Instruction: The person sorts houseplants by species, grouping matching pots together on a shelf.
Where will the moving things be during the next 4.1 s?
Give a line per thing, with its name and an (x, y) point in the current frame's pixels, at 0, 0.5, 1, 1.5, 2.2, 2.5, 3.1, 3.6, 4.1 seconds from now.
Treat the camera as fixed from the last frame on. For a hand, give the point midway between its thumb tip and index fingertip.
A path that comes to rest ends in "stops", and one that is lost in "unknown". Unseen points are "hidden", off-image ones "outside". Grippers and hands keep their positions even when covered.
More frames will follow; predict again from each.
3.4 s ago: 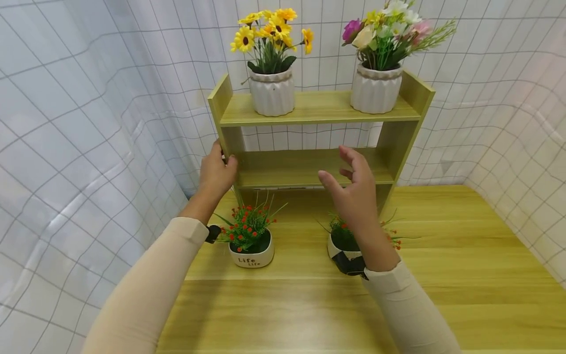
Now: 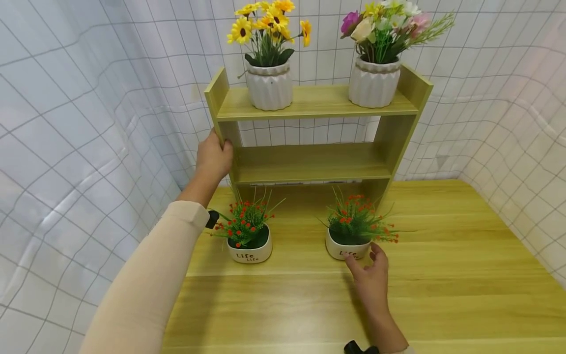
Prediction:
white Life pot with red flowers: (349, 236) (349, 234) (349, 232) (350, 231) (349, 231) (351, 230) (359, 217) (365, 196) (367, 171)
right hand: (351, 248) (347, 242) (347, 235) (342, 230) (345, 233) (348, 232) (356, 219) (364, 197) (365, 172)

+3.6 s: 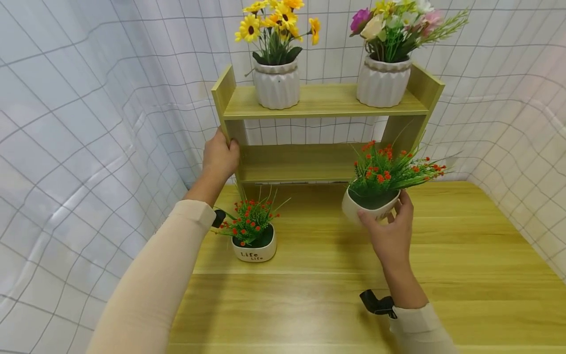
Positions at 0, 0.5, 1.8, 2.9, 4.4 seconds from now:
white Life pot with red flowers: (372, 197) (374, 172) (365, 150) (363, 145) (363, 144)
right hand: (371, 198) (372, 173) (362, 151) (359, 147) (319, 191)

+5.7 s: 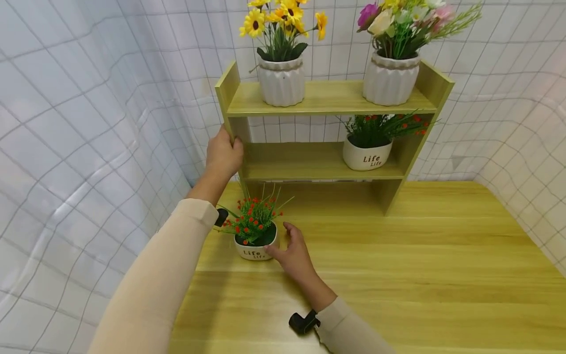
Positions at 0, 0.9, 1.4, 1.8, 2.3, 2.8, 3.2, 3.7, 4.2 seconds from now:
white Life pot with red flowers: (256, 236) (257, 236) (257, 236) (267, 229) (285, 207) (298, 178) (293, 162) (289, 158) (284, 153)
right hand: (266, 233) (259, 235) (258, 235) (269, 228) (287, 207) (302, 177) (296, 161) (291, 156) (287, 150)

